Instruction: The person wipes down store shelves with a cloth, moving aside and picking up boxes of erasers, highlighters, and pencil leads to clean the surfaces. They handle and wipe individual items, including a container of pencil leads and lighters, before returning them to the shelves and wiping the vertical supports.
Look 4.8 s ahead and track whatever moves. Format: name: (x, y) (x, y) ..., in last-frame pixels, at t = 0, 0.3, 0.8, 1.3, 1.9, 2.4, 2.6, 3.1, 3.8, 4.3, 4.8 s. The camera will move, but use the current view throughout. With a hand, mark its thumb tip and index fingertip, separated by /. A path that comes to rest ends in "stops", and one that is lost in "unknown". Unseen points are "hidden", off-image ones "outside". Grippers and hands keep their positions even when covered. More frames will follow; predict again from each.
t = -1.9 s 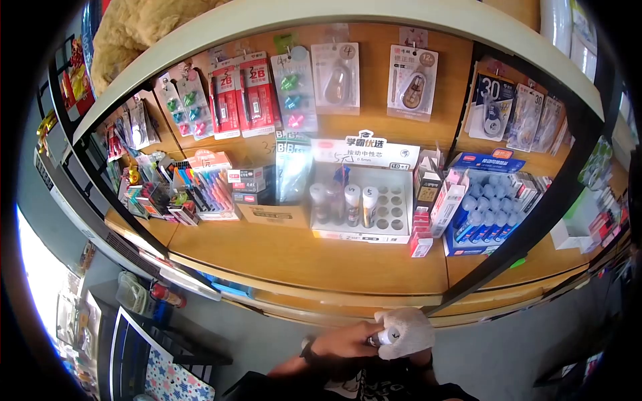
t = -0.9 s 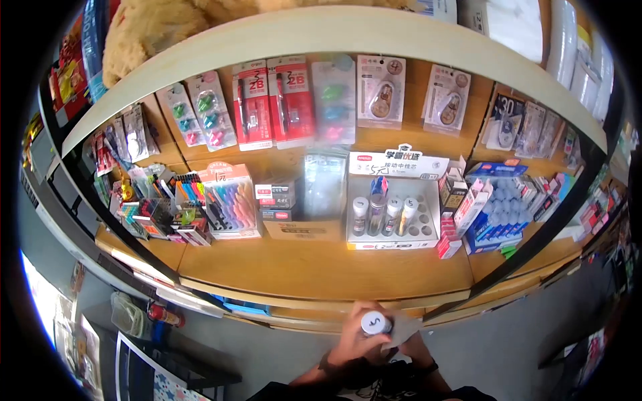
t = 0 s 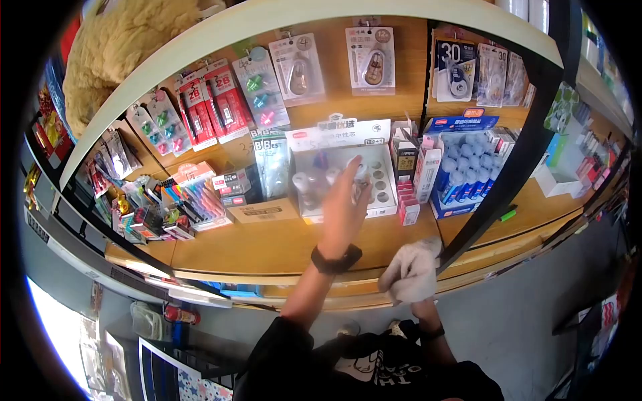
white cleaning cloth: (412, 271) (404, 261) (394, 257) (362, 258) (276, 260) (329, 258) (345, 264) (335, 279) (475, 246) (492, 261) (503, 246)
white-capped pencil lead tube: (361, 174) (374, 171) (368, 183) stops
left hand: (372, 188)/(356, 158) (377, 184)/(376, 159) (373, 186)/(370, 165) (347, 273)/(348, 265) (274, 287)/(268, 272) (314, 295)/(318, 281) (328, 310)/(332, 303) (320, 300)/(322, 297) (463, 269)/(461, 243) (481, 270)/(477, 249) (493, 259)/(493, 246)
right hand: (393, 285)/(397, 277) (390, 277)/(394, 252) (380, 276)/(379, 257) (353, 274)/(351, 259) (276, 279)/(266, 263) (323, 268)/(324, 253) (339, 267)/(341, 253) (322, 284)/(324, 265) (473, 242)/(476, 238) (485, 265)/(500, 245) (505, 252)/(505, 245)

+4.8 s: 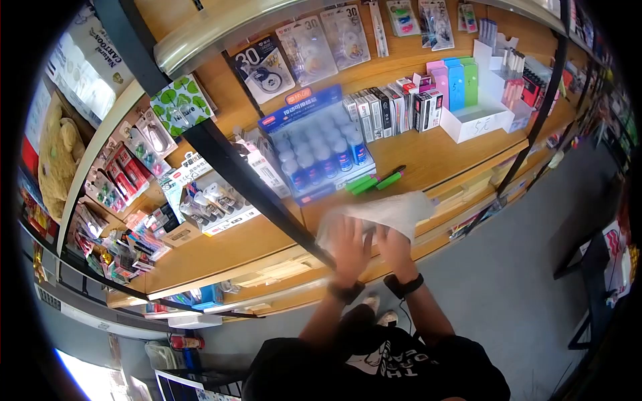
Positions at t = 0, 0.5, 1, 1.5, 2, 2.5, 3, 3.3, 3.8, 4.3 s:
white cleaning cloth: (376, 218) (400, 204) (444, 172) (456, 167) (491, 166) (487, 169) (465, 179) (464, 180) (477, 168) (448, 173)
green highlighter with pink end: (388, 180) (388, 180) (388, 180) (388, 180) (388, 180) (425, 162) (464, 192) (467, 197) (382, 184) (382, 184)
left hand: (369, 234)/(361, 220) (401, 220)/(389, 200) (446, 198)/(444, 177) (449, 191)/(444, 165) (445, 174)/(439, 165) (435, 169)/(429, 165) (470, 195)/(467, 190) (471, 199)/(465, 188) (378, 190)/(374, 180) (376, 194)/(374, 181)
right hand: (377, 224)/(382, 216) (403, 212)/(404, 199) (453, 178)/(454, 164) (467, 170)/(466, 157) (488, 169)/(488, 158) (488, 175)/(486, 157) (481, 186)/(466, 167) (484, 176)/(468, 162) (461, 181)/(461, 166) (438, 197)/(431, 184)

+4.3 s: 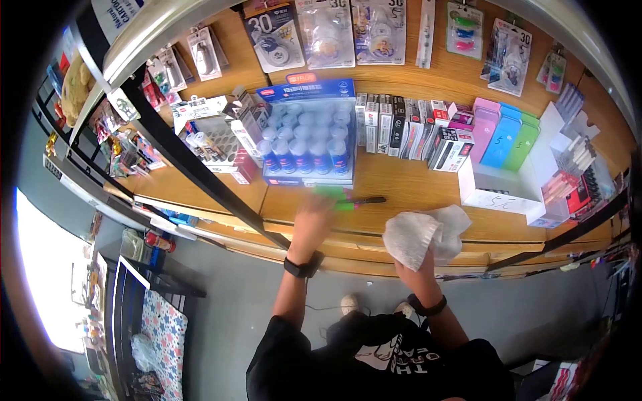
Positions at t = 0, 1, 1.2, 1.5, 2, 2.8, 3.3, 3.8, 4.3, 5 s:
white cleaning cloth: (423, 235) (409, 240) (416, 242) (459, 242) (518, 247) (579, 234) (565, 244) (574, 240) (574, 234) (566, 241)
left hand: (332, 214)/(337, 200) (367, 282)/(378, 273) (376, 271)/(383, 258) (422, 268)/(429, 246) (499, 263)/(499, 255) (561, 262)/(573, 240) (550, 270)/(561, 247) (566, 265)/(573, 243) (560, 266)/(566, 243) (560, 262)/(558, 246)
right hand: (397, 252)/(396, 236) (381, 250)/(389, 230) (391, 259)/(398, 237) (451, 262)/(456, 244) (507, 262)/(512, 247) (571, 233)/(578, 222) (557, 236)/(561, 232) (557, 236)/(564, 231) (576, 229)/(581, 213) (569, 246)/(574, 225)

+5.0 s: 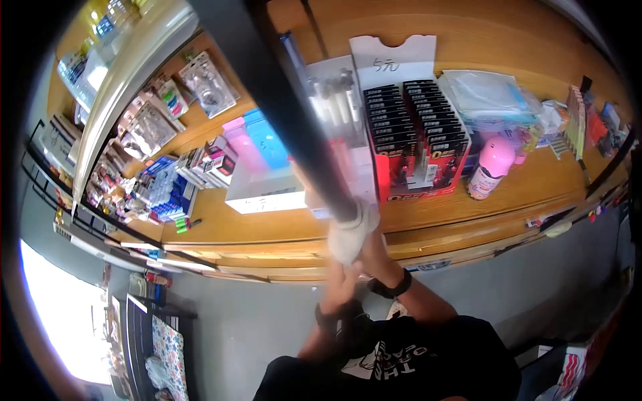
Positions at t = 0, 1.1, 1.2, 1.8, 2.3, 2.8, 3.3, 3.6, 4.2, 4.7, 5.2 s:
white cleaning cloth: (351, 233) (354, 196) (355, 207) (286, 245) (231, 250) (300, 250) (243, 251) (278, 253) (213, 252) (177, 251) (157, 251)
left hand: (359, 263)/(351, 239) (333, 256)/(326, 216) (334, 261)/(328, 224) (277, 261)/(265, 242) (212, 264)/(205, 254) (285, 268)/(281, 251) (239, 260)/(228, 246) (267, 263)/(260, 247) (209, 259)/(202, 247) (178, 256)/(170, 248) (161, 253)/(155, 244)
right hand: (337, 241)/(348, 208) (357, 185)/(363, 163) (358, 196)/(363, 176) (289, 255)/(291, 237) (241, 268)/(238, 256) (313, 268)/(310, 255) (249, 268)/(252, 265) (288, 266)/(291, 255) (218, 265)/(219, 254) (179, 264)/(181, 260) (158, 263)/(157, 253)

